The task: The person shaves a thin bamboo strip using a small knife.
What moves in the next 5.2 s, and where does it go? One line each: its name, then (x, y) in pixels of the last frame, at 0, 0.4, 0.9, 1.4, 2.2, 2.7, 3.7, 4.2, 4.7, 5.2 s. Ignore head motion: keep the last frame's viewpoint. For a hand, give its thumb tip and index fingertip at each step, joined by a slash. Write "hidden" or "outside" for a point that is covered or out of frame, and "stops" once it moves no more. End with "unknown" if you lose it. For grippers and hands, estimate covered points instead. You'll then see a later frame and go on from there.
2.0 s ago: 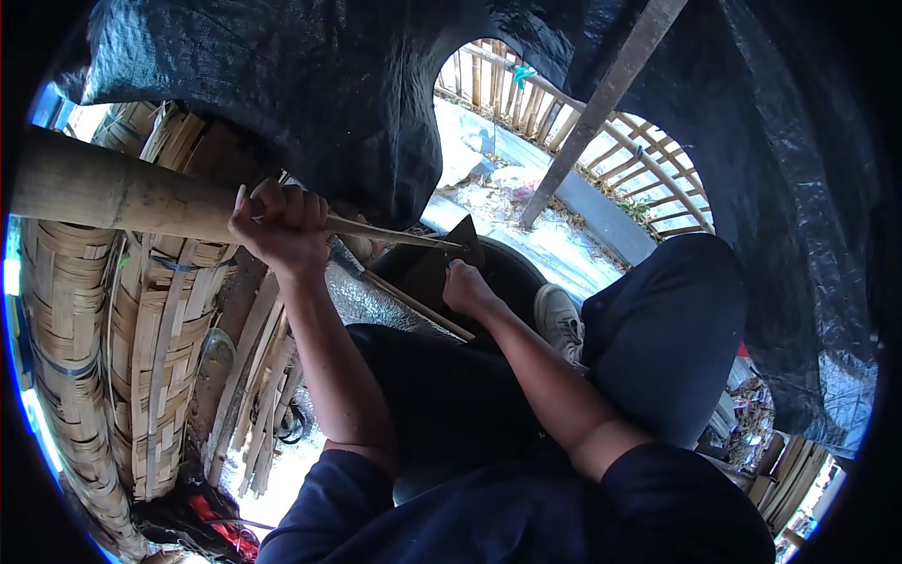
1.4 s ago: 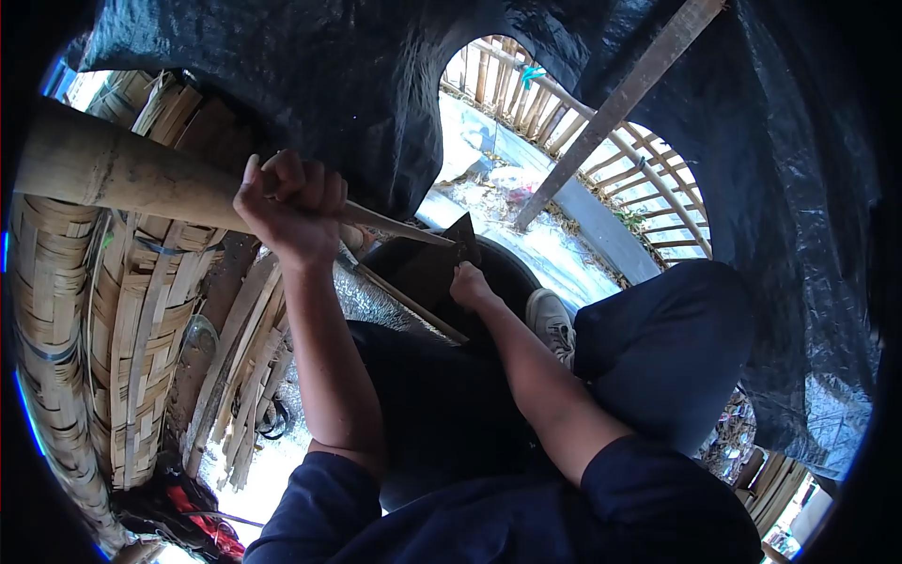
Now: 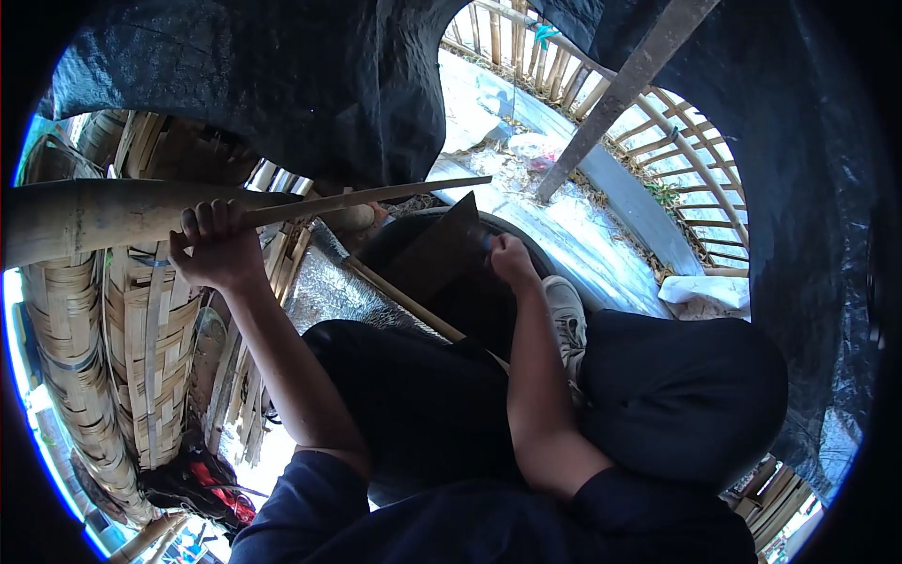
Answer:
thin bamboo strip: (335, 202) (337, 200) (342, 201) (341, 198) (318, 202) (314, 220) (329, 217) (290, 239) (282, 238) (282, 237)
small knife with blue handle: (485, 240) (484, 243) (498, 244) (488, 250) (477, 229) (527, 211) (389, 218) (368, 227) (373, 222) (364, 236)
left hand: (173, 231)/(195, 240) (175, 231)/(196, 241) (180, 224)/(202, 232) (178, 224)/(200, 235) (173, 230)/(194, 238) (169, 217)/(194, 232) (219, 191)/(254, 214) (172, 221)/(210, 243) (168, 222)/(198, 244) (168, 226)/(197, 241)
right hand: (488, 236)/(489, 246) (495, 248)/(498, 254) (501, 235)/(500, 240) (500, 244)/(502, 252) (474, 230)/(480, 239) (507, 222)/(506, 199) (370, 253)/(379, 173) (337, 256)/(347, 181) (343, 234)/(347, 174) (335, 258)/(354, 185)

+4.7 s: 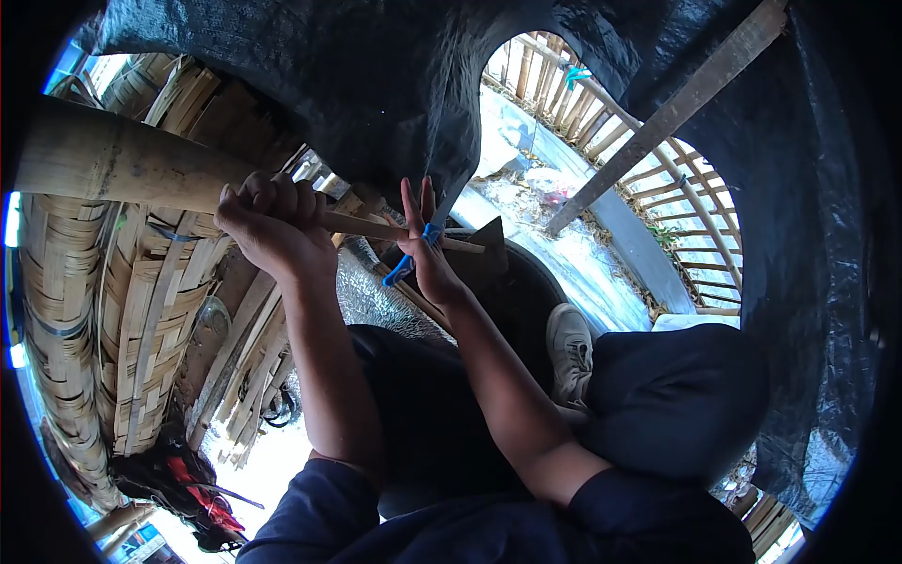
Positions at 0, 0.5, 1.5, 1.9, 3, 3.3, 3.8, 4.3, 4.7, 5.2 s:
thin bamboo strip: (361, 227) (358, 227) (361, 223) (386, 211) (400, 338) (440, 333) (442, 325) (462, 346) (457, 330) (469, 343)
small knife with blue handle: (431, 230) (417, 243) (458, 242) (507, 220) (487, 251) (498, 262) (479, 270) (490, 268) (492, 282) (489, 270)
left hand: (230, 185)/(264, 216) (227, 190)/(261, 213) (227, 174)/(261, 207) (232, 152)/(287, 170) (282, 242)/(349, 278) (365, 216)/(401, 265) (357, 194)/(414, 243) (404, 233)/(469, 272) (361, 218)/(434, 267) (385, 236)/(441, 273)
right hand: (401, 237)/(410, 180) (384, 260)/(414, 191) (446, 270)/(452, 247) (511, 236)/(509, 250) (491, 273)/(485, 280) (510, 283)/(505, 276) (492, 299)/(500, 319) (501, 292)/(516, 307) (518, 313)/(529, 331) (489, 292)/(512, 307)

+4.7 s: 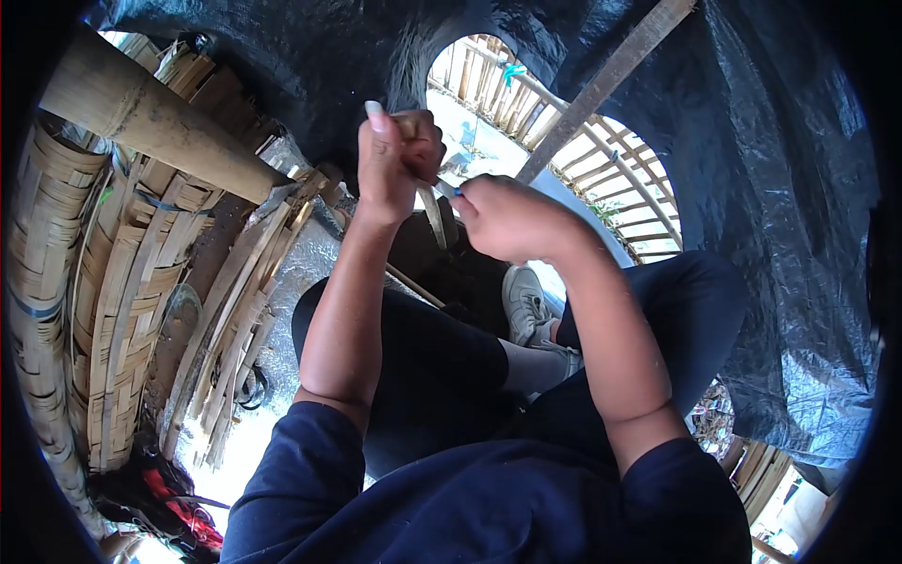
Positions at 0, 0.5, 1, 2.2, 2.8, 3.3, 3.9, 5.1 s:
thin bamboo strip: (428, 202) (439, 204) (430, 193) (444, 222) (440, 216) (446, 225) (435, 218) (391, 192)
small knife with blue handle: (450, 190) (446, 190) (460, 189) (471, 195) (464, 188) (466, 193) (461, 224) (419, 199)
left hand: (369, 110)/(408, 165) (387, 112)/(414, 163) (375, 116)/(406, 158) (441, 128)/(456, 175) (429, 111)/(447, 162) (444, 124)/(460, 172) (402, 138)/(421, 185) (300, 153)/(355, 177)
right hand: (472, 211)/(483, 230) (447, 205)/(467, 222) (476, 201)/(485, 209) (496, 221)/(495, 221) (477, 210)/(487, 218) (477, 215)/(481, 220) (481, 257)/(479, 245) (437, 219)/(444, 223)

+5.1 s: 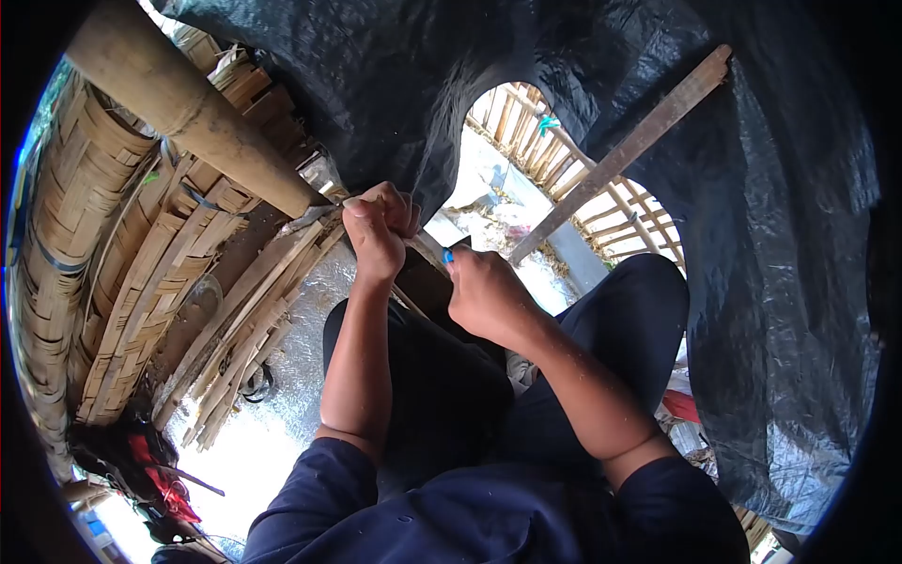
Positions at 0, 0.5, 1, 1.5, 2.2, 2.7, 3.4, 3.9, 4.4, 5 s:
thin bamboo strip: (419, 247) (463, 239) (476, 228) (433, 237) (464, 245) (459, 247) (418, 237) (452, 243) (447, 206) (452, 251)
small knife with blue handle: (441, 251) (459, 241) (454, 249) (449, 257) (454, 245) (452, 250) (437, 266) (453, 251) (466, 254) (462, 259)
left hand: (349, 205)/(390, 226) (392, 194)/(429, 224) (468, 228)/(475, 247) (357, 195)/(395, 215) (410, 214)/(436, 233) (380, 213)/(422, 237) (309, 201)/(360, 230) (358, 198)/(406, 226) (446, 199)/(461, 235) (408, 202)/(433, 225)
right hand: (455, 271)/(460, 274) (470, 260)/(470, 261) (474, 268)/(474, 264) (460, 276)/(464, 279) (459, 261)/(464, 262) (470, 280)/(467, 270) (450, 294)/(456, 291) (472, 276)/(472, 274) (471, 272)/(478, 276) (482, 283)/(480, 281)

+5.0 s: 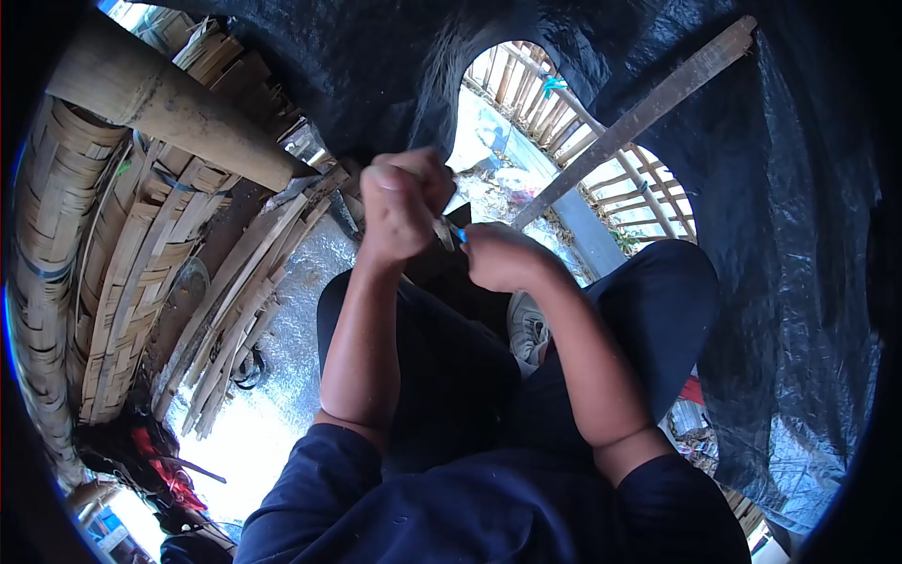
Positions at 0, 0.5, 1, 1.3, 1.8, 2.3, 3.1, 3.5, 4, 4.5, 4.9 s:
thin bamboo strip: (441, 231) (385, 204) (386, 203) (395, 195) (412, 181) (411, 190) (385, 195) (377, 195) stops
small knife with blue handle: (458, 233) (424, 238) (404, 216) (416, 206) (424, 193) (403, 192) (425, 200) (399, 197) (410, 201) (377, 188) (383, 191)
left hand: (379, 172)/(419, 198) (251, 178)/(322, 193) (246, 183)/(317, 200) (256, 175)/(322, 195) (301, 155)/(338, 180) (299, 171)/(335, 200) (272, 178)/(297, 201) (264, 179)/(290, 201) (266, 178)/(292, 201) (259, 181)/(281, 201) (268, 178)/(290, 201)
right hand: (481, 259)/(479, 257) (426, 252)/(434, 253) (417, 231)/(424, 241) (427, 220)/(428, 232) (442, 202)/(438, 235) (424, 202)/(423, 230) (430, 205)/(429, 243) (417, 200)/(421, 242) (417, 200)/(423, 243) (391, 197)/(401, 233) (395, 196)/(401, 232)

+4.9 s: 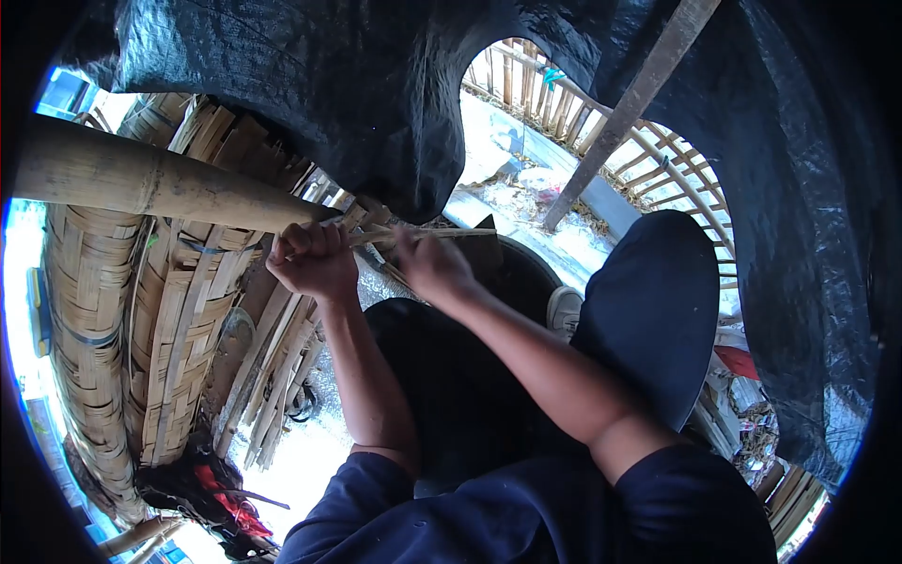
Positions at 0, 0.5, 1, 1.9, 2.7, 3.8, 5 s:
small knife with blue handle: (390, 228) (410, 229) (395, 232) (402, 228) (420, 234) (424, 230) (401, 228)
right hand: (400, 232)/(416, 263) (422, 234)/(435, 269) (402, 240)/(417, 273) (404, 239)/(420, 270) (421, 241)/(434, 271) (425, 238)/(437, 255) (411, 249)/(419, 252)

